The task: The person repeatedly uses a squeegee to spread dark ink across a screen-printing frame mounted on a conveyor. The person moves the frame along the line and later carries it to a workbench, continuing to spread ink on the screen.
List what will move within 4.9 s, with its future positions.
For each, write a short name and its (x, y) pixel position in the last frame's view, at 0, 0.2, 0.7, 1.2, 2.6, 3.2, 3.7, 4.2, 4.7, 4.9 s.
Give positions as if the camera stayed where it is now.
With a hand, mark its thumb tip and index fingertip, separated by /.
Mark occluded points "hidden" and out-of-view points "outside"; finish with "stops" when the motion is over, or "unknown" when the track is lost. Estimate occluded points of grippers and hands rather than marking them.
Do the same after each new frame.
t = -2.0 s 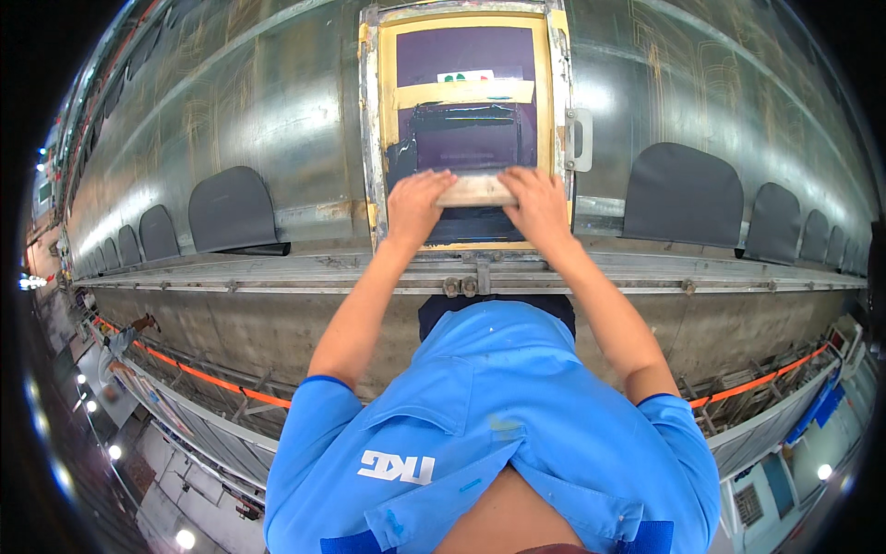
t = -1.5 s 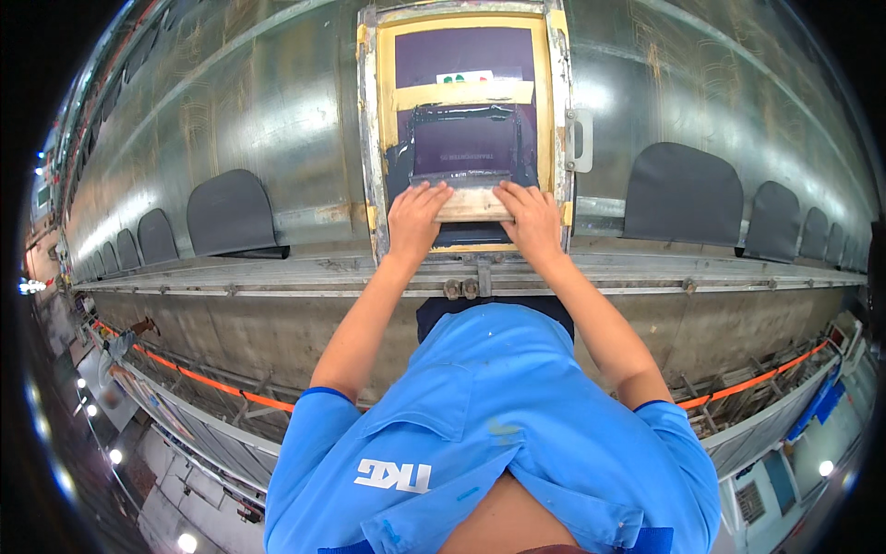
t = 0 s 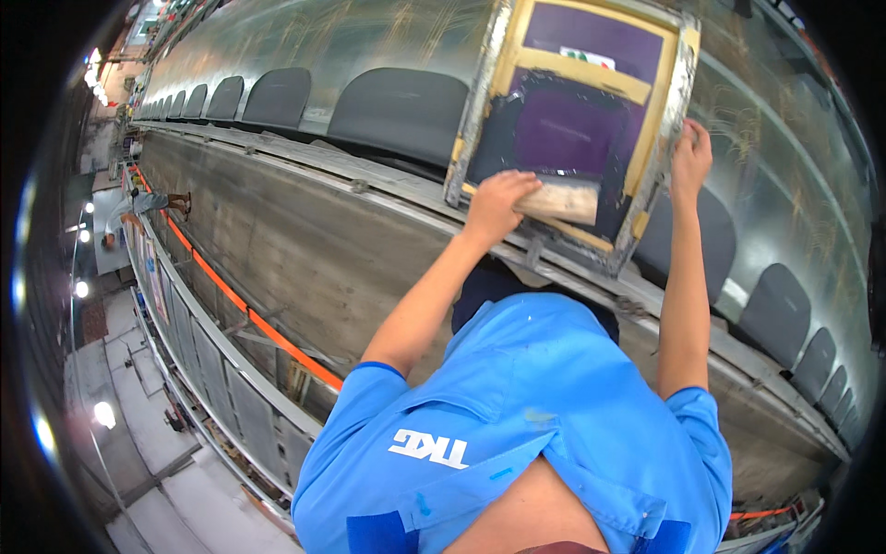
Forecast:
wooden-handled squeegee: (554, 201) (469, 162) (399, 148) (405, 152) (416, 140) (433, 112) (420, 145) (378, 135) (296, 118) (288, 134)
screen-printing frame with purple mesh: (572, 122) (493, 95) (435, 87) (441, 93) (438, 90) (438, 90) (438, 90) (411, 83) (319, 78) (329, 82)
left hand: (516, 209)/(538, 183) (436, 175)/(451, 148) (373, 162)/(384, 138) (379, 154)/(398, 137) (392, 140)/(408, 125) (405, 111)/(423, 97) (392, 147)/(409, 131) (356, 144)/(366, 123) (284, 127)/(290, 112) (277, 139)/(284, 125)
right hand: (685, 126)/(681, 123) (599, 85)/(600, 83) (522, 76)/(524, 76) (525, 90)/(530, 87) (441, 156)/(439, 128) (455, 129)/(455, 104) (502, 108)/(528, 95) (495, 55)/(506, 58) (363, 54)/(371, 54) (372, 57)/(380, 57)

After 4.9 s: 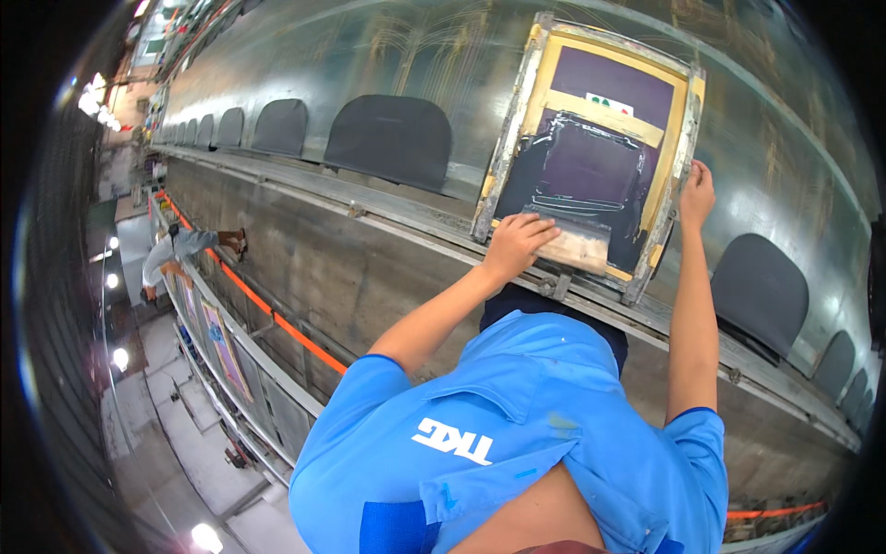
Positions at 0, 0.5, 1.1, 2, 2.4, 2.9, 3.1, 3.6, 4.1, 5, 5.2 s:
wooden-handled squeegee: (566, 247) (605, 154) (598, 188) (602, 181) (587, 223) (576, 227) (491, 193) (394, 177) (407, 124) (420, 113) (410, 155)
screen-printing frame with purple mesh: (591, 155) (603, 155) (603, 155) (603, 155) (603, 155) (598, 148) (508, 118) (424, 104) stops
left hand: (532, 244)/(559, 229) (570, 155)/(589, 142) (562, 180)/(586, 168) (570, 169)/(590, 162) (556, 216)/(578, 205) (538, 229)/(559, 206) (459, 205)/(474, 181) (365, 185)/(377, 166) (381, 132)/(394, 115) (396, 120)/(409, 104) (386, 156)/(400, 139)
right hand: (695, 165)/(692, 161) (631, 169)/(644, 146) (624, 208)/(625, 178) (624, 202)/(628, 175) (621, 237)/(637, 207) (704, 153)/(704, 152) (613, 111)/(618, 110) (498, 91)/(502, 90) (451, 99)/(472, 80) (441, 128)/(437, 106) (430, 168)/(427, 143)

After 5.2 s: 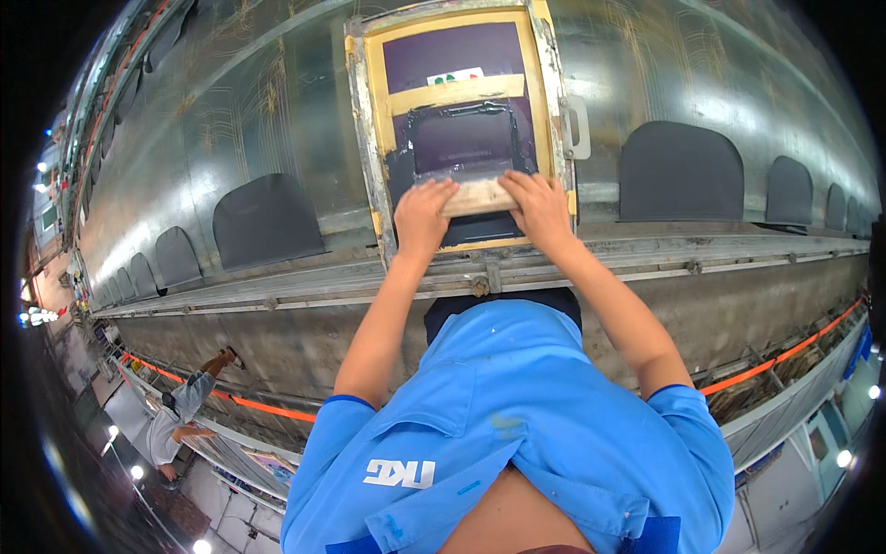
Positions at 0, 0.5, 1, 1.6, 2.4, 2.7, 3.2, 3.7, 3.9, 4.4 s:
wooden-handled squeegee: (479, 197) (475, 149) (481, 208) (359, 235) (308, 273) (284, 183) (302, 233) (300, 210) (302, 231) (307, 205)
screen-printing frame with purple mesh: (462, 132) (462, 132) (467, 128) (339, 150) (305, 166) (296, 170) stops
left hand: (439, 208)/(454, 181) (439, 162)/(451, 142) (452, 226)/(463, 200) (343, 255)/(339, 228) (287, 281)/(291, 262) (270, 199)/(273, 178) (285, 240)/(287, 219) (281, 222)/(285, 202) (285, 238)/(286, 219) (289, 214)/(293, 199)
right hand: (513, 204)/(503, 177) (512, 158)/(501, 133) (572, 97)/(580, 86) (424, 88)/(431, 84) (356, 119)/(368, 113) (302, 165)/(309, 141) (329, 236)/(312, 215) (327, 215)/(314, 197) (330, 233)/(315, 214) (336, 207)/(322, 190)

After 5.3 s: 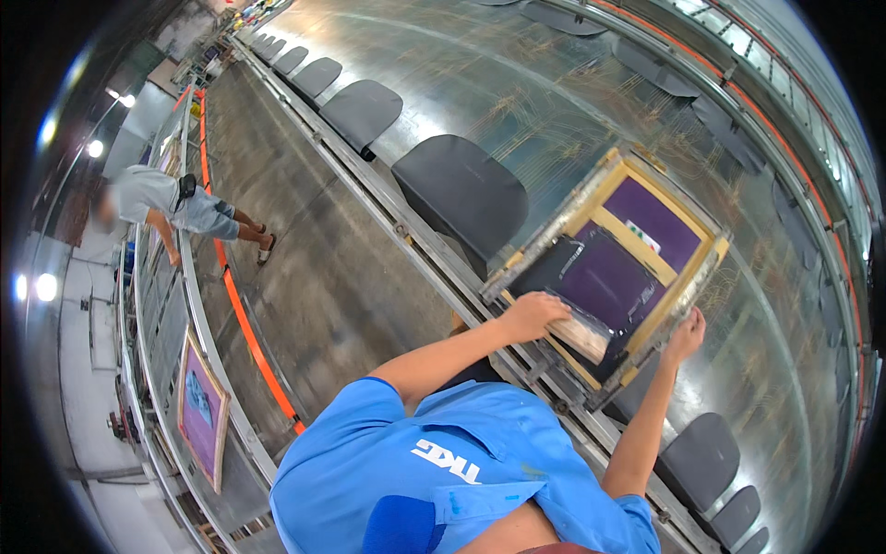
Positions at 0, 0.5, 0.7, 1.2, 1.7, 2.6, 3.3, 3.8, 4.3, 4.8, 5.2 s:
wooden-handled squeegee: (574, 332) (567, 326) (566, 319) (560, 327) (606, 290) (597, 307) (582, 323) (579, 327) (550, 310) (518, 332) (587, 265)
screen-printing frame with purple mesh: (611, 273) (611, 269) (608, 270) (608, 275) (618, 273) (618, 273) (618, 273) (616, 271) (591, 258) (583, 266) (592, 259)
left hand: (544, 327)/(568, 315) (538, 320)/(561, 310) (538, 315)/(560, 306) (536, 315)/(560, 312) (589, 275)/(604, 273) (573, 287)/(593, 286) (559, 306)/(577, 306) (552, 310)/(572, 304) (524, 301)/(546, 294) (495, 316)/(519, 315) (560, 252)/(577, 251)
right hand: (694, 311)/(693, 307) (675, 317)/(674, 314) (672, 317)/(675, 313) (667, 318)/(675, 314) (612, 317)/(625, 299) (607, 334)/(619, 315) (615, 344)/(627, 330) (696, 311)/(695, 311) (661, 306)/(661, 303) (652, 313)/(652, 308) (608, 290)/(625, 277)

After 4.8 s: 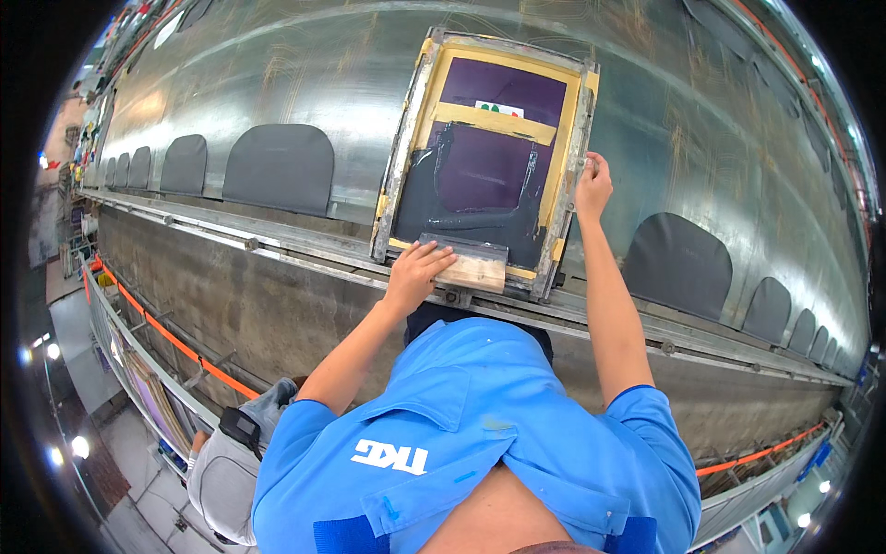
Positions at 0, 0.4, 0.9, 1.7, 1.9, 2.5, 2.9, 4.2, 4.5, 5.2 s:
wooden-handled squeegee: (465, 269) (488, 154) (479, 202) (491, 152) (490, 172) (525, 205) (481, 208) (355, 231) (391, 123) (394, 126)
screen-printing frame with purple mesh: (487, 159) (488, 145) (488, 145) (488, 145) (488, 145) (532, 144) (504, 130) (411, 136) (406, 127) (406, 127)
left hand: (431, 269)/(453, 252) (450, 161)/(468, 148) (435, 198)/(462, 182) (449, 155)/(473, 141) (453, 163)/(472, 155) (505, 218)/(519, 207) (455, 221)/(462, 208) (329, 229)/(348, 209) (360, 130)/(378, 115) (360, 137)/(377, 118)
right hand: (591, 160)/(588, 156) (526, 163)/(536, 140) (511, 224)/(509, 194) (521, 182)/(522, 156) (516, 198)/(520, 172) (631, 156)/(636, 148) (610, 117)/(614, 113) (507, 123)/(514, 117) (420, 130)/(446, 105) (417, 152)/(419, 124)

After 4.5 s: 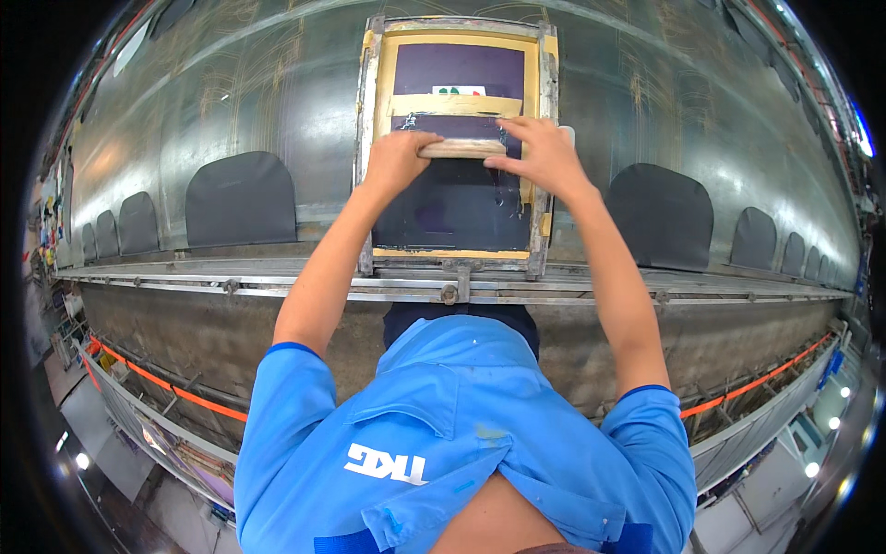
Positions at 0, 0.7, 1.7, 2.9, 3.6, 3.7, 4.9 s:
wooden-handled squeegee: (461, 148) (467, 152) (456, 168) (327, 238) (264, 229) (264, 230) (238, 243)
screen-printing frame with purple mesh: (455, 141) (455, 141) (455, 141) (334, 149) (309, 146) (314, 146) (345, 124)
left hand: (423, 160)/(439, 140) (428, 167)/(444, 146) (416, 168)/(434, 150) (298, 255)/(308, 228) (248, 241)/(257, 224) (246, 241)/(255, 224) (231, 245)/(238, 227)
right hand: (502, 154)/(513, 124) (500, 175)/(497, 148) (484, 186)/(485, 164) (430, 110)/(433, 104) (337, 150)/(366, 120) (337, 153)/(367, 122) (336, 170)/(350, 134)

